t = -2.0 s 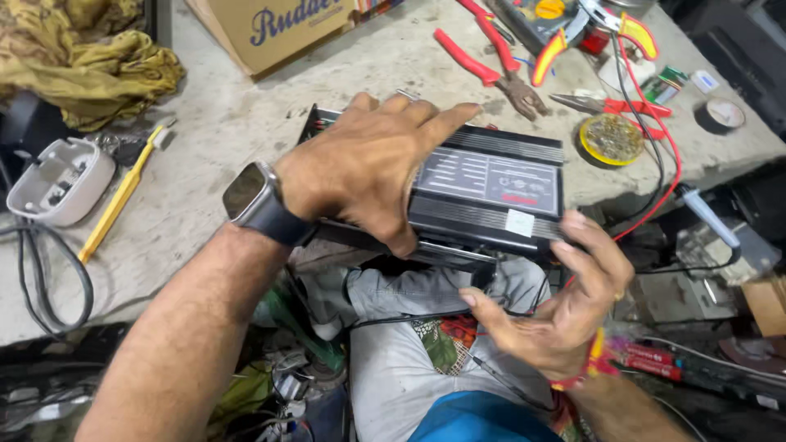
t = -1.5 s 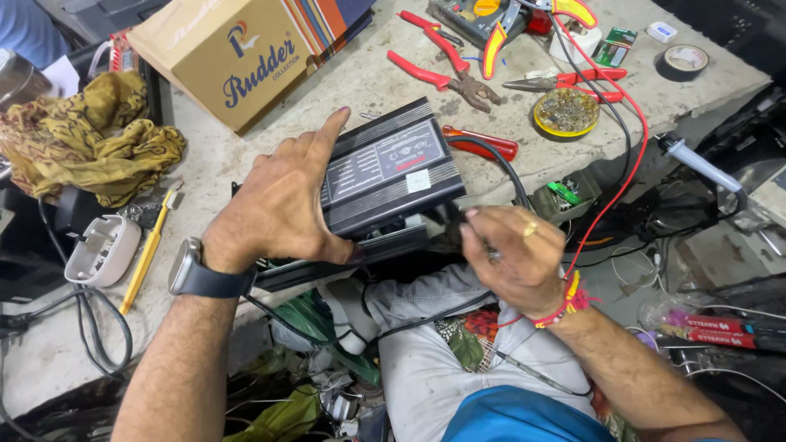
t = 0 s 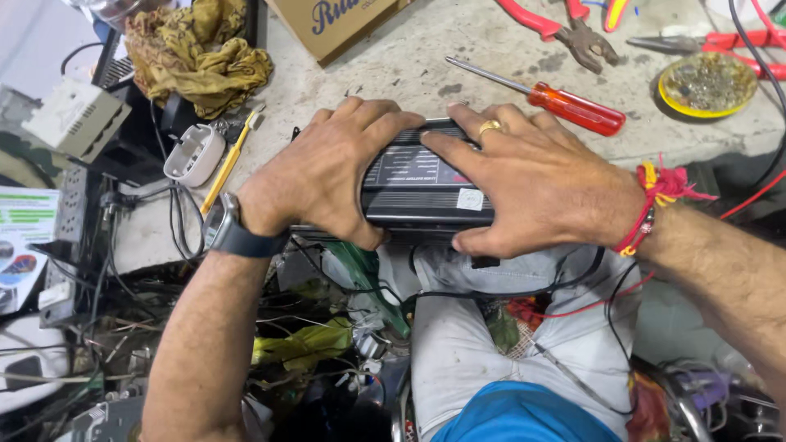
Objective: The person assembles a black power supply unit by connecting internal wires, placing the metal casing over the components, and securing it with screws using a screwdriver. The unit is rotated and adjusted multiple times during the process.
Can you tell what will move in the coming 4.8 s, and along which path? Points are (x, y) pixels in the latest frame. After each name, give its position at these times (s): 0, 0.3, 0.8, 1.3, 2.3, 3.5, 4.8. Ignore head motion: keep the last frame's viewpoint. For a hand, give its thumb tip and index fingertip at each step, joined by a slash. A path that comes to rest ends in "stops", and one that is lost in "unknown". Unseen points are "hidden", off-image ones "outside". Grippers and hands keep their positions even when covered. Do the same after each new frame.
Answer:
black power supply unit: (411, 215) (399, 215) (390, 221) (400, 217) (411, 228) (383, 235) (384, 238)
black ribbed metal cover with label: (411, 172) (407, 169) (426, 161) (499, 155) (431, 145) (530, 162) (374, 207)
left hand: (375, 236)/(418, 112) (381, 235)/(384, 89) (346, 248)/(281, 137) (362, 260)/(282, 143) (365, 261)/(312, 143) (356, 273)/(303, 152) (363, 264)/(313, 163)
right hand: (467, 246)/(432, 132) (478, 228)/(419, 116) (497, 213)/(429, 118) (588, 226)/(494, 108) (515, 192)/(448, 121) (643, 238)/(529, 140) (418, 262)/(333, 176)

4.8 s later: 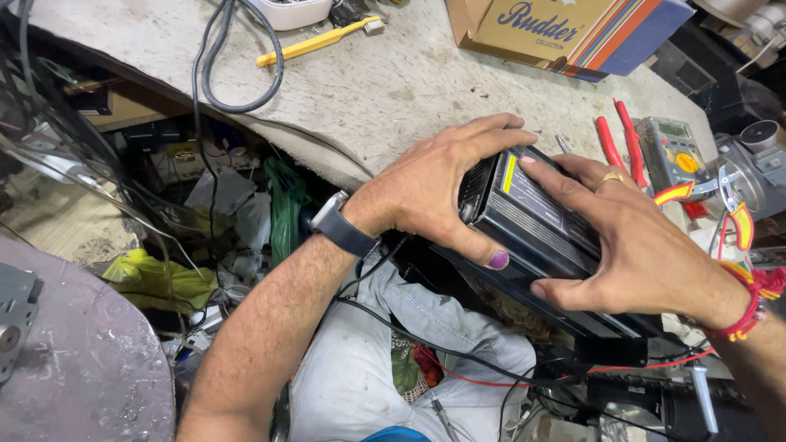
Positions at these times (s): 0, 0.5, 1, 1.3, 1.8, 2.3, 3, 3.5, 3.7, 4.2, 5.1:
black power supply unit: (540, 252) (543, 233) (553, 224) (565, 236) (573, 240) (567, 239) (543, 218) (559, 204) (565, 207) (557, 196) (558, 197)
black ribbed metal cover with label: (559, 221) (564, 206) (573, 204) (581, 218) (578, 226) (578, 220) (550, 204) (577, 189) (584, 191) (567, 185) (570, 184)
left hand: (496, 258)/(527, 134) (515, 241)/(524, 138) (493, 281)/(547, 120) (487, 251)/(533, 156) (450, 263)/(490, 141) (497, 227)/(489, 142) (528, 222)/(511, 126) (561, 139)/(546, 94) (562, 114)/(545, 96) (534, 119)/(504, 90) (552, 133)/(501, 86)
right hand: (544, 292)/(527, 160) (516, 292)/(559, 168) (531, 282)/(572, 179) (508, 277)/(545, 179) (493, 245)/(503, 189) (650, 278)/(636, 224) (626, 265)/(610, 202) (619, 277)/(614, 231) (627, 266)/(619, 224) (611, 263)/(617, 209) (620, 262)/(612, 221)

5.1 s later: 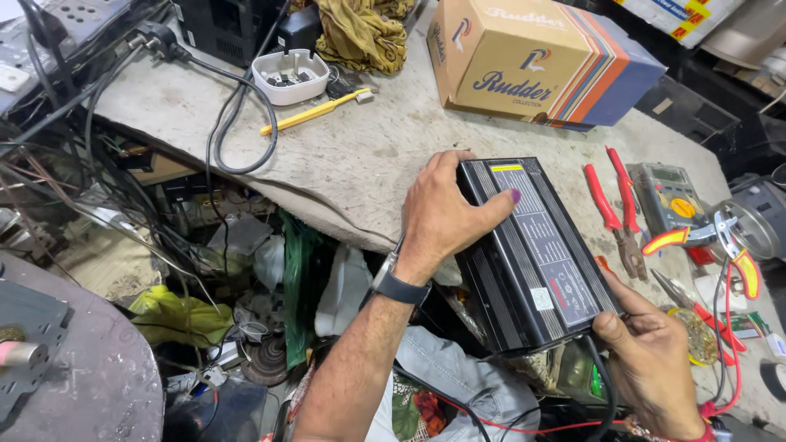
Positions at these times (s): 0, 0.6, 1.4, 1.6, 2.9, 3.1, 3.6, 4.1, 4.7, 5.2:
black power supply unit: (531, 252) (531, 239) (523, 246) (533, 247) (566, 240) (576, 240) (611, 242) (611, 247) (608, 243) (599, 243)
black ribbed metal cover with label: (540, 239) (543, 229) (527, 238) (536, 238) (570, 229) (582, 228) (618, 225) (618, 230) (616, 229) (605, 230)
left hand: (510, 196)/(464, 157) (517, 198)/(477, 139) (530, 328)/(551, 329) (530, 328)/(555, 329) (535, 308)/(590, 294) (535, 311)/(602, 292) (560, 314)/(634, 273) (569, 311)/(634, 271) (581, 304)/(633, 274) (587, 294)/(632, 270)
right hand: (600, 314)/(596, 272) (611, 317)/(602, 273) (581, 344)/(562, 307) (580, 345)/(577, 310) (598, 319)/(632, 277) (601, 269)/(602, 254) (641, 276)/(634, 274) (661, 302)/(652, 300) (672, 302)/(683, 303) (667, 288)/(679, 295)

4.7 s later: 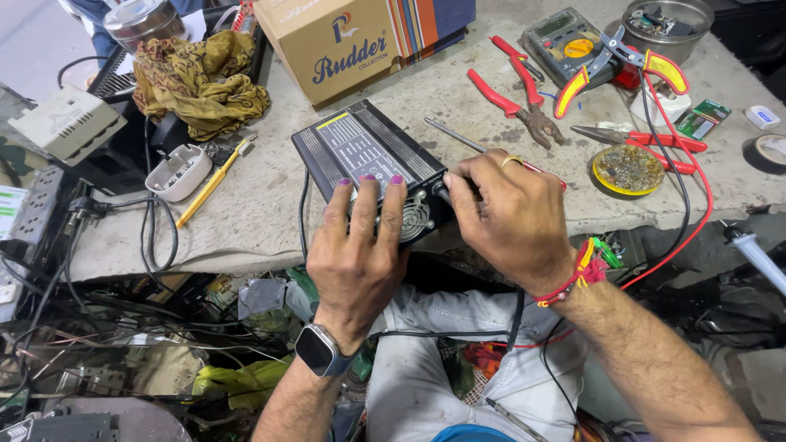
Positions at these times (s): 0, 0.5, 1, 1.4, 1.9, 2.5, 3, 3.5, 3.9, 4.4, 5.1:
black power supply unit: (368, 166) (364, 169) (358, 168) (359, 170) (356, 167) (351, 167) (354, 166) (354, 176) (352, 174) (360, 163) (359, 153)
black ribbed metal cover with label: (365, 151) (360, 157) (355, 155) (356, 157) (353, 154) (347, 154) (352, 155) (352, 164) (343, 153) (334, 134) (330, 119)
left hand: (396, 221)/(396, 178) (390, 212)/(399, 174) (396, 213)/(399, 175) (394, 216)/(399, 176) (393, 214)/(401, 173) (391, 213)/(397, 173) (393, 211)/(395, 172) (405, 208)/(398, 166) (383, 232)/(368, 191) (397, 213)/(334, 153) (386, 194)/(316, 131)
right hand: (449, 178)/(459, 174) (452, 168)/(464, 167) (447, 164)/(467, 180) (456, 176)/(469, 171) (449, 172)/(464, 179) (448, 162)/(466, 173) (452, 165)/(466, 167) (475, 168)/(482, 171) (462, 139)/(484, 152) (455, 84)/(469, 109) (463, 139)/(465, 134)

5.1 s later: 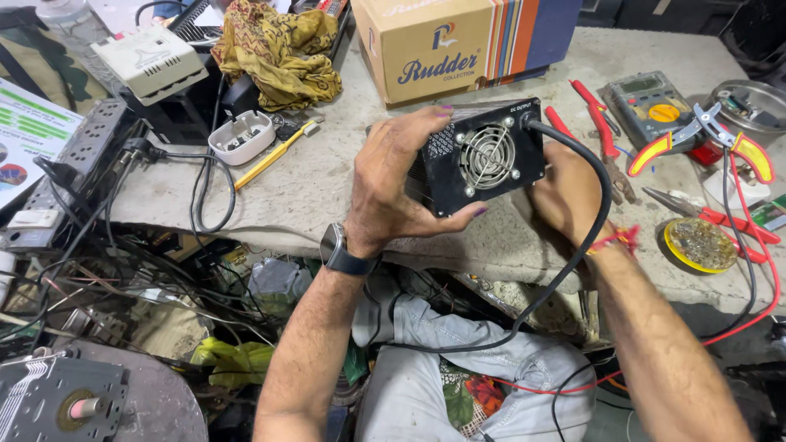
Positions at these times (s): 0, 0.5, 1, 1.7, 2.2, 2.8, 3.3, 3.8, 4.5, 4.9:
black power supply unit: (473, 153) (469, 159) (465, 158) (454, 154) (457, 156) (490, 152) (419, 102) (427, 91) (495, 137) (494, 140)
black ribbed metal cover with label: (454, 113) (412, 122) (413, 127) (408, 127) (414, 124) (465, 114) hidden hidden (486, 91) (483, 93)
small screw: hidden (459, 216) (450, 216) hidden hidden hidden (385, 180) (392, 171) (461, 200) (462, 203)
left hand: (481, 200)/(443, 121) (488, 210)/(450, 120) (474, 204)/(446, 117) (456, 189)/(442, 115) (460, 197)/(444, 116) (489, 207)/(474, 130) (439, 155)/(360, 89) (448, 150)/(366, 79) (496, 179)/(463, 99) (497, 185)/(463, 104)
right hand: (542, 162)/(545, 158) (481, 218)/(484, 211) (459, 219)/(464, 209) (444, 205)/(478, 224) (452, 221)/(461, 212) (453, 226)/(484, 238) (626, 187)/(638, 195) (505, 129)/(510, 129) (582, 180)/(591, 162) (575, 169)/(581, 154)

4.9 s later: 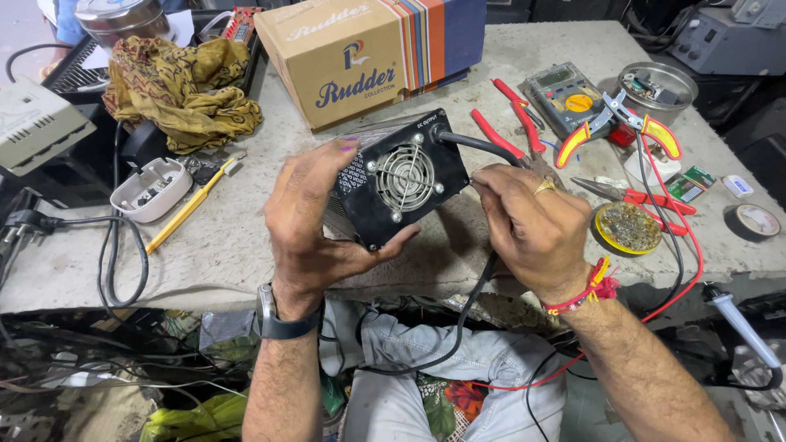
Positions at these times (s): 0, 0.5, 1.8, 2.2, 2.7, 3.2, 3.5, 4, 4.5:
black power supply unit: (393, 178) (393, 178) (387, 181) (388, 181) (381, 187) (382, 179) (370, 159) (361, 170) (367, 188)
black ribbed metal cover with label: (371, 134) (369, 135) (360, 140) (361, 143) (351, 149) (358, 141) (354, 143) (347, 145) (340, 148)
small screw: (373, 247) (375, 247) (373, 247) (376, 250) (373, 254) (371, 248) (348, 227) (330, 244) (371, 260)
small screw: (469, 180) (466, 181) hidden hidden hidden hidden (446, 157) (442, 172) (443, 190)
left hand: (409, 219)/(349, 152) (411, 221)/(353, 151) (411, 227)/(345, 153) (412, 231)/(349, 155) (418, 233)/(330, 160) (410, 224)/(324, 161) (391, 206)/(297, 141) (380, 221)/(279, 152) (413, 234)/(333, 179)
right hand: (483, 187)/(484, 174) (478, 186)/(480, 175) (465, 180)/(483, 183) (469, 184)/(483, 180) (469, 185)/(487, 190) (463, 173)/(495, 190) (524, 122)/(521, 142) (409, 143)/(414, 139) (574, 127)/(571, 125)

